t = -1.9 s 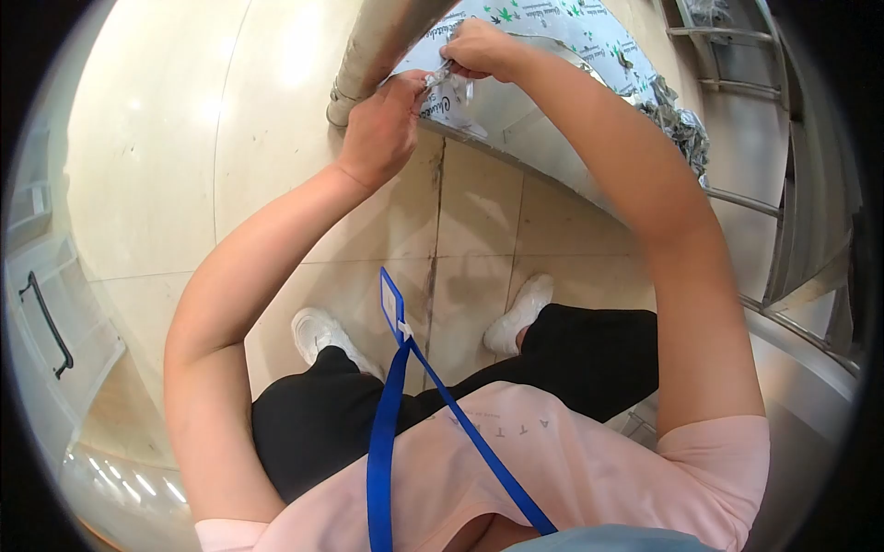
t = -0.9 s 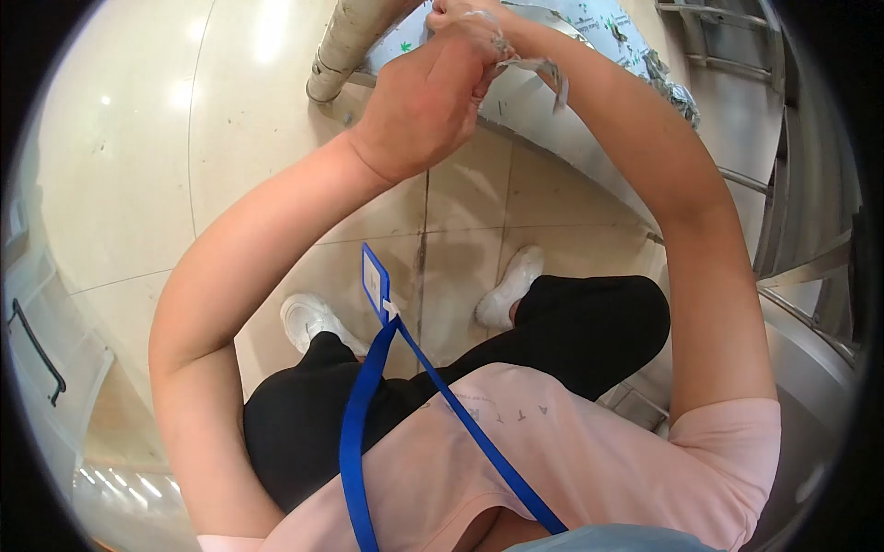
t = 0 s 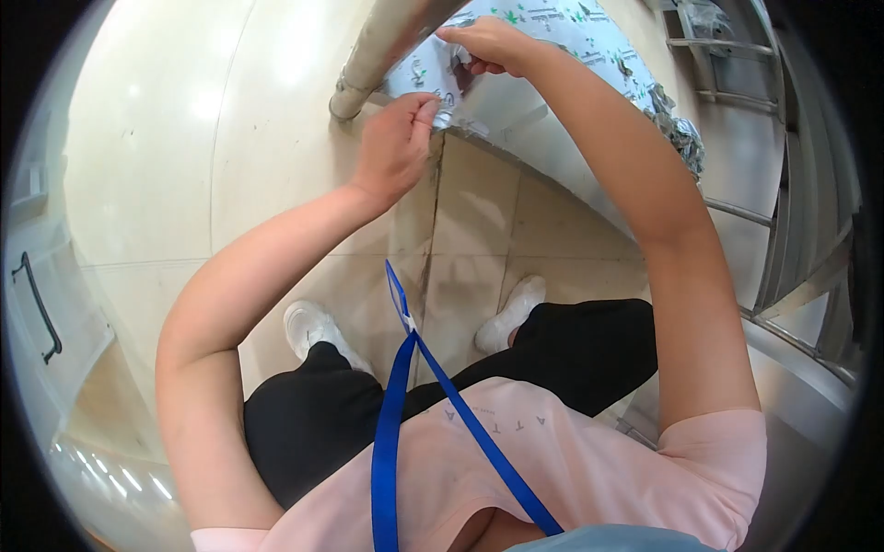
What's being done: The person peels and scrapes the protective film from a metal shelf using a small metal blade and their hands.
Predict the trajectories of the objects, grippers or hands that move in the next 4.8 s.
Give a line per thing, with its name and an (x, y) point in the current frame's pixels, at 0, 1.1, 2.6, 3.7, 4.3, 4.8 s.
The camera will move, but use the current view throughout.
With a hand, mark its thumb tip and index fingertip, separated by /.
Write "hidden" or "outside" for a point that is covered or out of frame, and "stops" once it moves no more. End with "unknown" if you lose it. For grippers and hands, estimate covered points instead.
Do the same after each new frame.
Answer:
crumpled scrap of protective film: (441, 119) (438, 169) (373, 124) (377, 17) stops
left hand: (432, 105)/(433, 101) (431, 147)/(426, 154) (368, 96)/(369, 104) (382, 11)/(362, 21) (383, 10)/(362, 22) (385, 15)/(367, 26)
right hand: (440, 33)/(467, 55) (434, 39)/(432, 38) (434, 16)/(440, 27) (426, 25)/(412, 10) (442, 2)/outside outside

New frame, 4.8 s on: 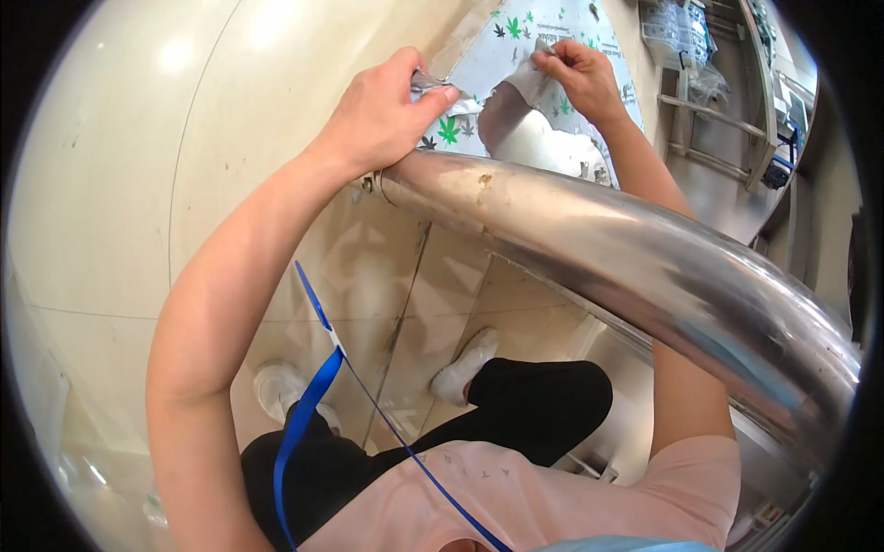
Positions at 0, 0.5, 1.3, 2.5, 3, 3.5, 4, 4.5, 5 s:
crumpled scrap of protective film: (439, 90) (440, 86) (402, 85) (585, 272) (577, 262) (583, 278) (613, 302) (581, 323) (564, 235)
left hand: (453, 95)/(417, 90) (455, 88)/(415, 88) (403, 86)/(371, 85) (604, 282)/(587, 280) (568, 234)/(561, 244) (588, 262)/(583, 260) (610, 292)/(603, 286) (588, 321)/(578, 304) (563, 236)/(553, 222)
right hand: (548, 53)/(550, 56) (512, 94)/(534, 81) (594, 82)/(599, 87) (574, 279)/(587, 261) (612, 297)/(605, 261) (591, 306)/(604, 263) (603, 312)/(625, 307) (593, 319)/(600, 315) (635, 196)/(635, 189)

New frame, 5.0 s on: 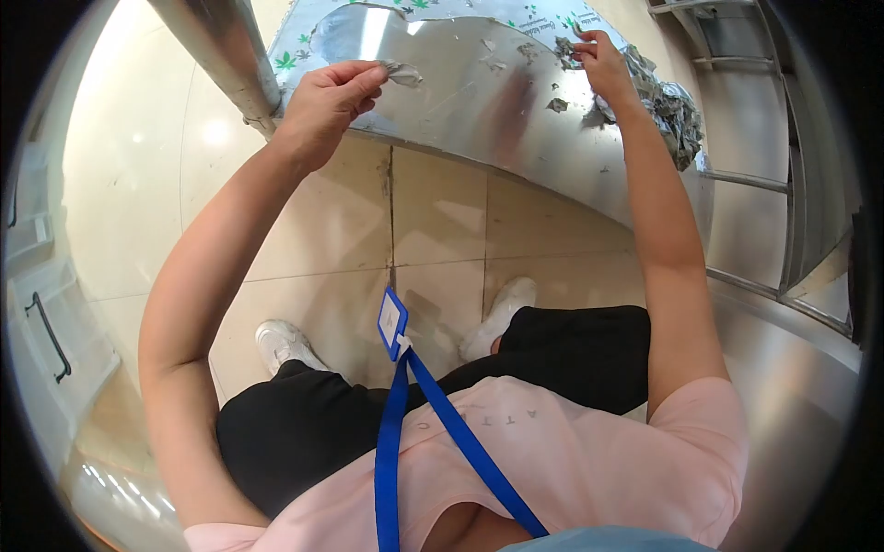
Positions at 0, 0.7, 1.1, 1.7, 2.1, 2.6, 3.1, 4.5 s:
crumpled scrap of protective film: (401, 73) (395, 88) (427, 123) (574, 31) hidden hidden hidden hidden
printed strip of protective film: (522, 22) (522, 22) (522, 22) (522, 22) (384, 2) (374, 5) (384, 4) (409, 3)
left hand: (382, 69)/(389, 71) (415, 92)/(386, 88) (420, 129)/(378, 99) (369, 126)/(358, 112) (365, 106)/(355, 79) (365, 106)/(345, 86) stops
right hand: (574, 47)/(572, 42) (404, 89)/(400, 88) (418, 99)/(414, 96) (565, 35)/(571, 40) (391, 21)/(415, 12) (393, 1)/(406, 3) (402, 5)/(416, 6) (424, 9)/(435, 7)

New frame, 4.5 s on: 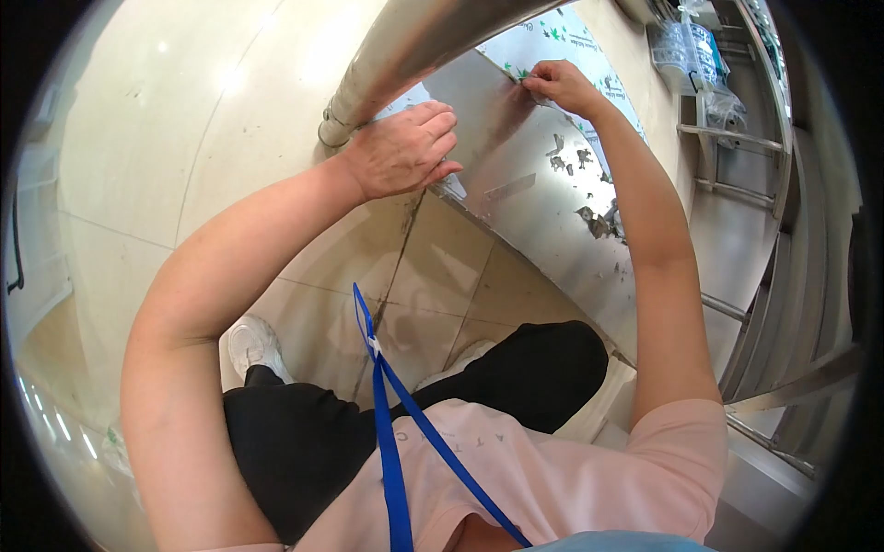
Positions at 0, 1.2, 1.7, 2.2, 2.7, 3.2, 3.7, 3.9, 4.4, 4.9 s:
printed strip of protective film: (535, 90) (570, 98) (538, 90) (576, 111) (603, 144) (611, 157) (573, 124) (586, 133) (626, 192) (650, 219)
right hand: (524, 85)/(531, 85) (578, 73)/(579, 79) (535, 87)/(543, 81) (575, 87)/(575, 90) (620, 123)/(620, 128) (637, 159)/(637, 166) (574, 110)/(584, 116) (585, 115)/(587, 121) (641, 192)/(640, 196) (653, 224)/(660, 227)

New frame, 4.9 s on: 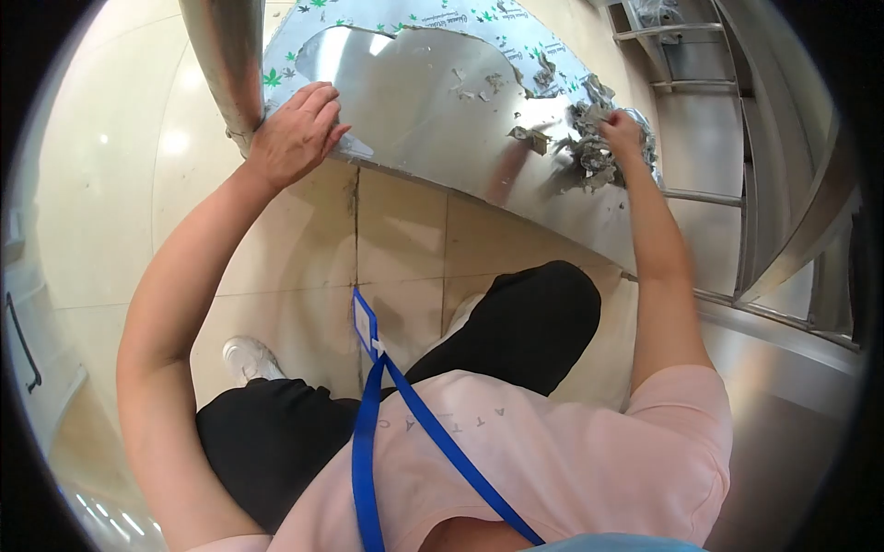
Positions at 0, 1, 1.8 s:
left hand: (340, 123)/(332, 108) (330, 111)/(331, 104) (326, 161)/(331, 179)
right hand: (600, 124)/(609, 124) (452, 104)/(447, 92) (394, 170)/(404, 175)

